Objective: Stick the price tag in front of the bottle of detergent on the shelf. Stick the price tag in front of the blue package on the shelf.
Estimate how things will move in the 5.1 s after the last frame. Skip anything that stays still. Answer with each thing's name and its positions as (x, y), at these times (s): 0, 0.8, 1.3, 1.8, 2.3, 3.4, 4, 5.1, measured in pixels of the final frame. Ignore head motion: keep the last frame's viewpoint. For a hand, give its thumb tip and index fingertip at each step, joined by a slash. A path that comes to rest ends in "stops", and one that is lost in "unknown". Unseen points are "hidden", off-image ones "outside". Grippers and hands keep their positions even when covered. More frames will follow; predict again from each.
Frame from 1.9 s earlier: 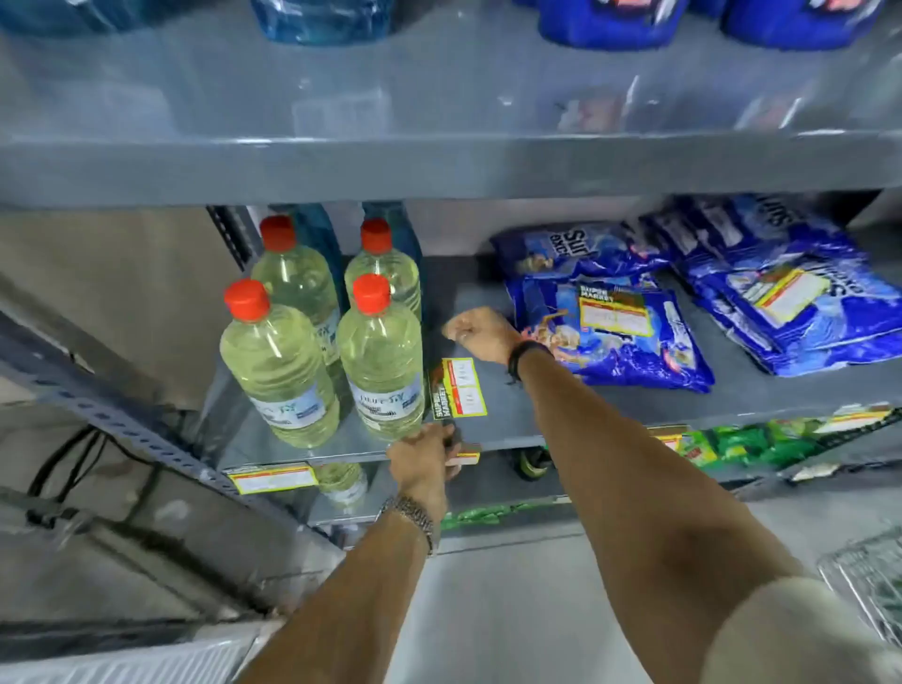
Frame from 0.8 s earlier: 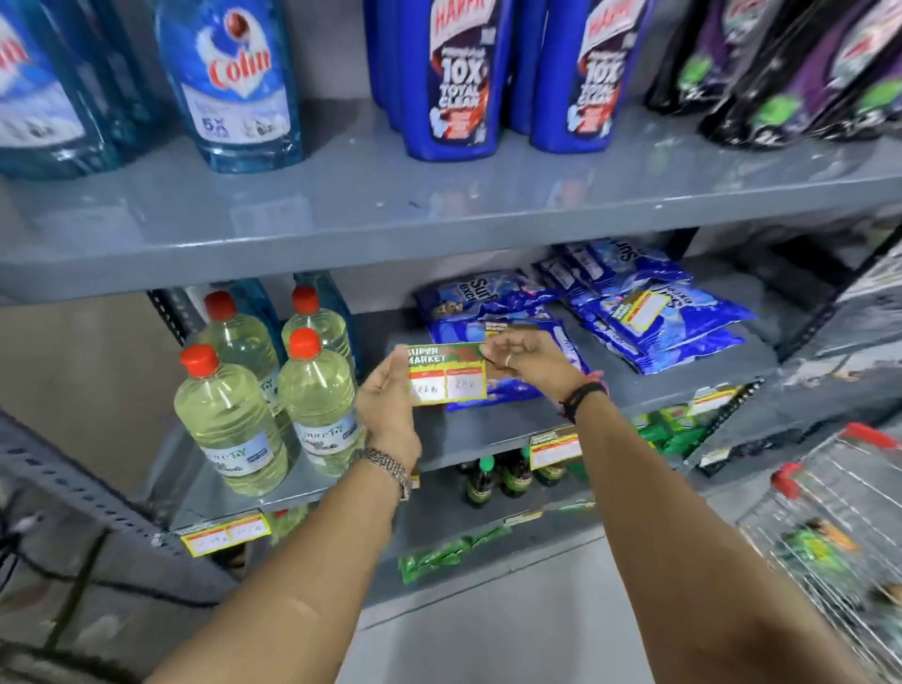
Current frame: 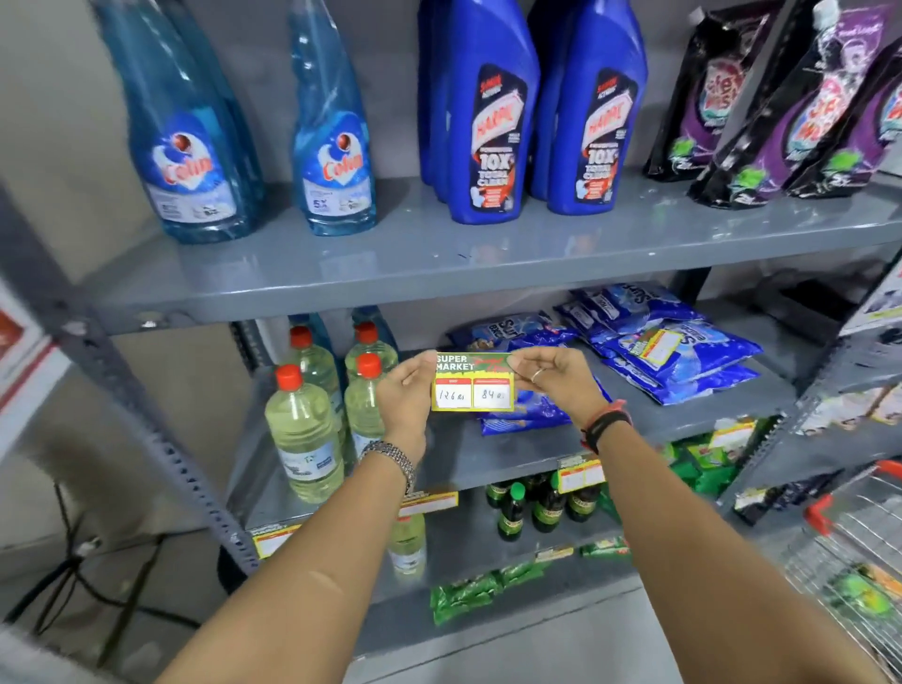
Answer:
yellow and green price tag marked 84: (472, 382) (278, 327) (273, 325) (275, 325) (276, 323) hidden hidden (309, 318)
yellow and green price tag marked 124: (539, 369) (539, 369) (539, 369) (539, 369) (539, 369) (539, 369) (536, 369) (587, 312)
left hand: (434, 358)/(431, 359) (208, 298)/(212, 291) (209, 293)/(206, 288) (238, 289)/(242, 272) (216, 285)/(221, 248) (518, 372)/(525, 371) (526, 343)/(512, 362) (556, 293)/(555, 286)
right hand: (514, 367)/(510, 361) (328, 295)/(327, 292) (316, 295)/(323, 296) (268, 288)/(297, 261) (354, 291)/(313, 262) (581, 361)/(575, 358) (558, 352)/(560, 356) (629, 291)/(626, 278)

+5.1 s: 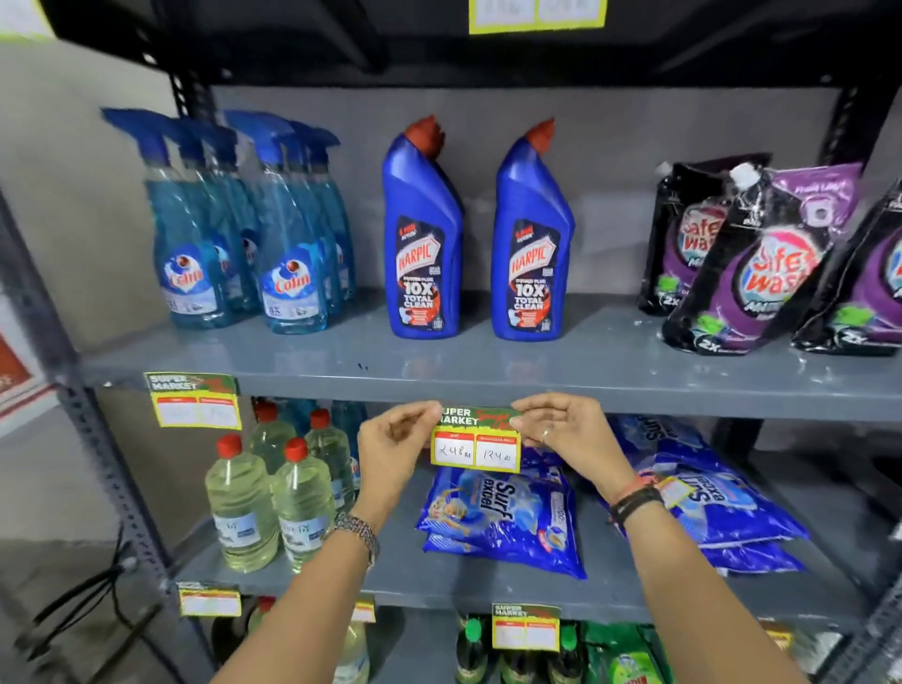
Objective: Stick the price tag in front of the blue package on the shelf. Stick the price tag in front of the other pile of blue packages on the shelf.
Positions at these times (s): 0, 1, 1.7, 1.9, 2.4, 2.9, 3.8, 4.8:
yellow and green price tag marked 124: (476, 439) (476, 413) stops
yellow and green price tag marked 125: (672, 489) (672, 489) (672, 489) (672, 489) (672, 489) (653, 494) (728, 488) (874, 424)
left hand: (437, 414)/(438, 407) (449, 379)/(431, 376) (440, 378)/(449, 367) (415, 387)/(432, 382) (591, 513)/(614, 505) (610, 498)/(618, 507) (686, 467)/(685, 467) (816, 391)/(812, 387)
right hand: (512, 425)/(511, 411) (483, 391)/(511, 375) (523, 386)/(505, 371) (550, 395)/(514, 376) (756, 497)/(741, 481) (658, 465)/(660, 473) (748, 473)/(746, 469) (900, 403)/outside

